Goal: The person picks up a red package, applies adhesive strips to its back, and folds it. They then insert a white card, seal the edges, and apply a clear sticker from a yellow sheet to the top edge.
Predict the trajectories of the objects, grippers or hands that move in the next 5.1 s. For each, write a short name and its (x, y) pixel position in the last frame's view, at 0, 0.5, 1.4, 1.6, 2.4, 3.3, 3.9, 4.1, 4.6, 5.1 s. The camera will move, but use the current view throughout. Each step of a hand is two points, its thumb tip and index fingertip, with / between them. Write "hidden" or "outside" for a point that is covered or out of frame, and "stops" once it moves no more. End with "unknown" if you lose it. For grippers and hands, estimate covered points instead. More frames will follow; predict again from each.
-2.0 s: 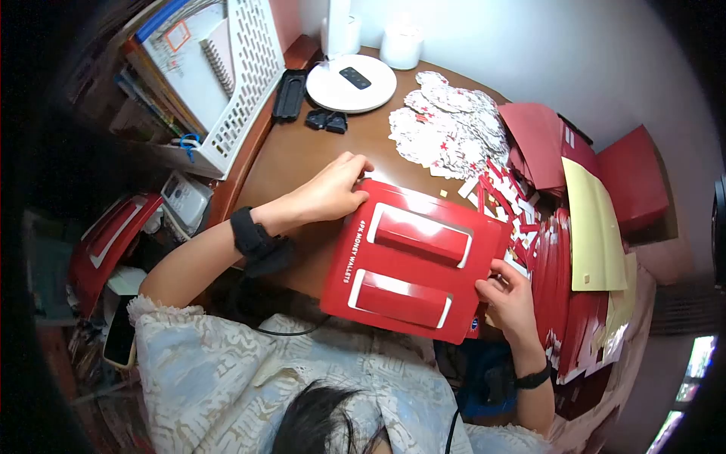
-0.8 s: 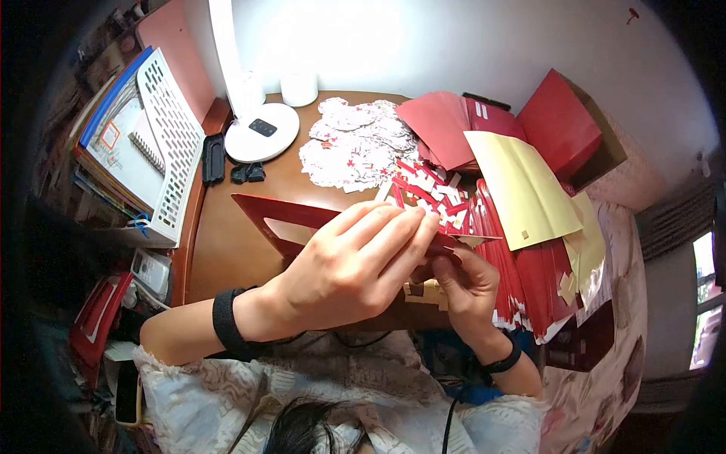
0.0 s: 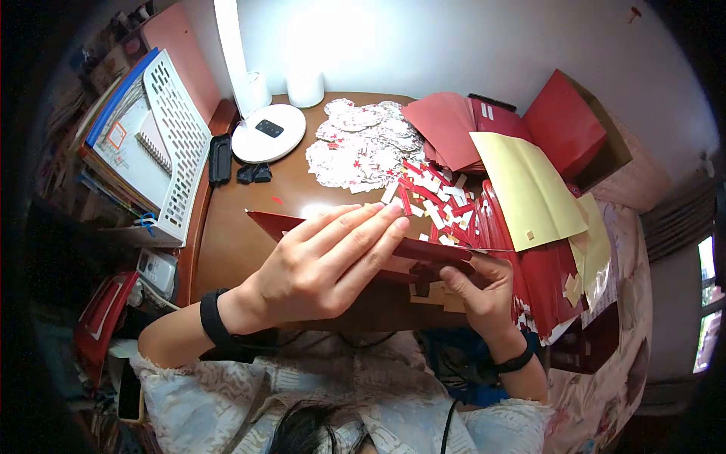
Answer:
red money wallets package: (391, 257) (376, 265) (395, 260) (381, 264) (364, 229) (373, 257) (364, 261) (360, 260) (346, 254) (350, 247)
left hand: (368, 259)/(395, 219) (389, 275)/(401, 231) (366, 259)/(389, 215) (368, 257)/(388, 213) (296, 212)/(298, 209) (277, 255)/(349, 254) (321, 245)/(358, 253) (314, 255)/(335, 255) (326, 267)/(316, 219) (312, 252)/(314, 219)
right hand: (439, 271)/(434, 250) (417, 285)/(409, 254) (442, 290)/(450, 267) (454, 275)/(472, 242) (443, 226)/(420, 185) (416, 249)/(395, 206) (386, 258)/(364, 216) (381, 257)/(358, 218) (377, 254)/(363, 220) (401, 242)/(384, 205)

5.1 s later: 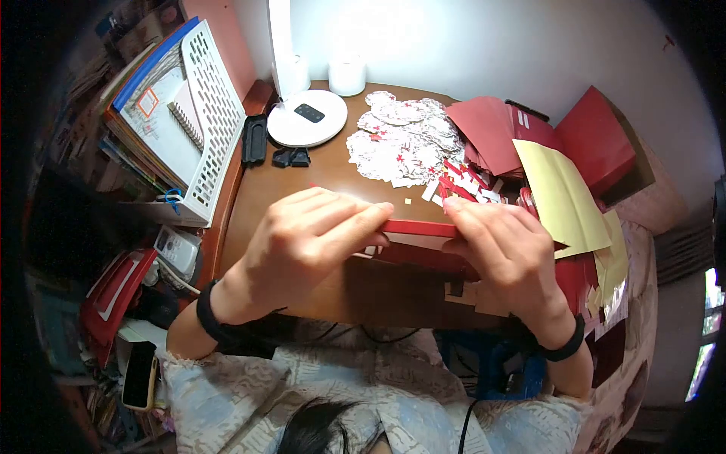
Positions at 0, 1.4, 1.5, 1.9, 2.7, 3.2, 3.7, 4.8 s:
red money wallets package: (414, 243) (428, 243) (431, 239) (445, 158) (448, 226) (428, 247) (420, 248) (416, 243)
left hand: (371, 244)/(382, 210) (368, 226)/(395, 192) (372, 215)/(404, 190) (327, 162)/(340, 147) (403, 225)/(404, 185) (378, 218)/(408, 225) (387, 227)/(406, 244) (402, 256)/(417, 240)
right hand: (462, 242)/(451, 203) (483, 244)/(486, 212) (483, 237)/(494, 191) (530, 246)/(557, 200) (502, 235)/(488, 195) (470, 239)/(450, 193) (439, 238)/(429, 212) (431, 250)/(426, 230)

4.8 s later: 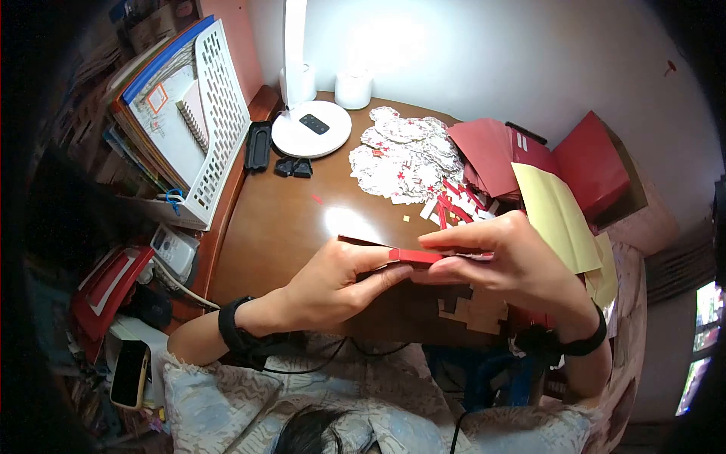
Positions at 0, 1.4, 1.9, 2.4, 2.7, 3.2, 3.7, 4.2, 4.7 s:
red money wallets package: (417, 261) (417, 260) (418, 249) (428, 266) (416, 264) (421, 267) (435, 264) (424, 264) (418, 261)
left hand: (404, 273)/(418, 259) (408, 249)/(439, 213) (403, 248)/(413, 227) (408, 275)/(426, 254) (456, 293)/(470, 258) (455, 282)/(473, 257) (421, 262)/(434, 236) (397, 266)/(410, 236) (382, 258)/(394, 230)
right hand: (433, 269)/(428, 249) (439, 250)/(435, 230) (508, 262)/(509, 248) (503, 280)/(481, 271) (488, 285)/(474, 267) (489, 277)/(502, 251) (500, 269)/(507, 246) (514, 264)/(519, 244) (519, 255)/(524, 235)

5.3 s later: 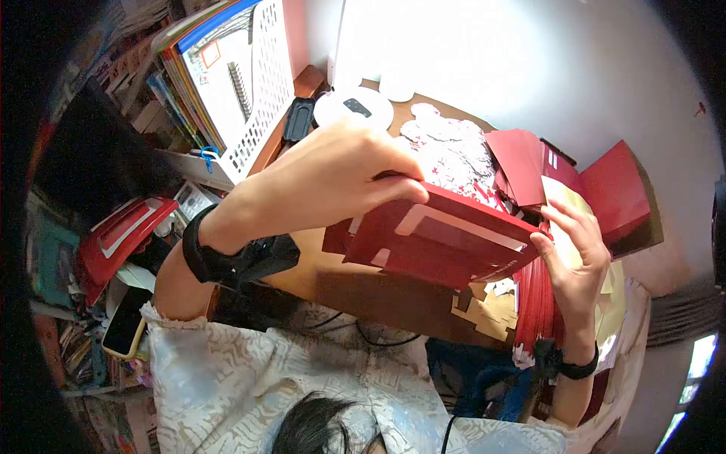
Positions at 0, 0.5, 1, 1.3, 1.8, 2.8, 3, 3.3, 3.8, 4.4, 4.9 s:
red money wallets package: (429, 236) (462, 182) (477, 220) (476, 223) (467, 231) (454, 247) (454, 249) (458, 250) (471, 257) (469, 248) (513, 232)
left hand: (412, 194)/(411, 178) (351, 139)/(359, 139) (393, 186)/(411, 161) (375, 196)/(397, 169) (359, 193)/(370, 158) (367, 230)/(362, 202) (368, 235)/(362, 211) (367, 243)/(362, 224) (371, 281)/(379, 279) (504, 369)/(523, 354) (455, 179)/(475, 175)
right hand: (538, 237)/(548, 206) (546, 237)/(553, 202) (544, 246)/(557, 225) (538, 244)/(569, 201) (550, 259)/(565, 241) (548, 269)/(562, 250) (549, 268)/(560, 253) (543, 277)/(555, 268) (556, 247)/(554, 231) (533, 246)/(527, 186) (564, 215)/(537, 161)

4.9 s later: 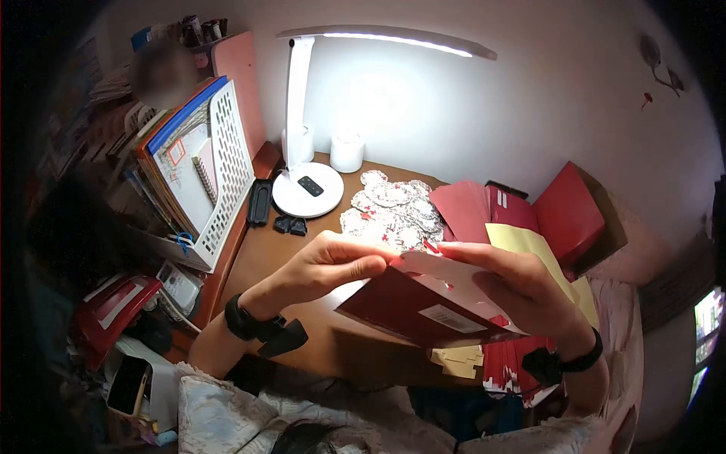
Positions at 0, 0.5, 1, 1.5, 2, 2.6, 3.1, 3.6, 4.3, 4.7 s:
red money wallets package: (431, 301) (418, 306) (416, 308) (401, 308) (405, 315) (398, 316) (393, 314) (394, 314) (394, 312) (395, 308)
left hand: (377, 266)/(399, 255) (381, 277)/(394, 258) (388, 289)/(398, 266) (389, 300)/(398, 276) (388, 306)/(396, 280) (388, 310)/(400, 284) (381, 295)/(389, 259) (370, 299)/(382, 273) (367, 294)/(383, 273) (358, 287)/(371, 270)
right hand: (478, 277)/(443, 241) (451, 279)/(423, 266) (425, 288)/(403, 260) (421, 289)/(399, 268) (424, 290)/(400, 273) (417, 285)/(402, 275) (416, 287)/(393, 259) (427, 301)/(409, 278) (432, 302)/(395, 274) (433, 295)/(412, 279)

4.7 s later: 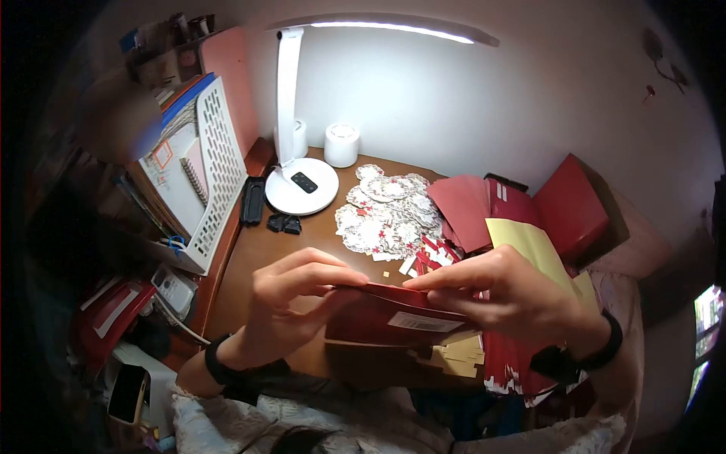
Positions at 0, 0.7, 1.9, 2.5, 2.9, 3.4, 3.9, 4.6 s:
red money wallets package: (391, 316) (392, 321) (403, 320) (408, 321) (404, 320) (407, 324) stops
left hand: (352, 294)/(365, 277) (351, 300)/(363, 280) (346, 288)/(359, 277) (339, 286)/(350, 277) (334, 286)/(348, 274) (337, 292)/(349, 280) (337, 296)/(350, 286) (339, 298)/(355, 289)
right hand: (432, 301)/(409, 284) (435, 301)/(422, 291) (464, 301)/(457, 284) (489, 307)/(461, 295) (484, 305)/(459, 286) (480, 308)/(476, 302) (474, 315)/(478, 309) (465, 318)/(488, 317)

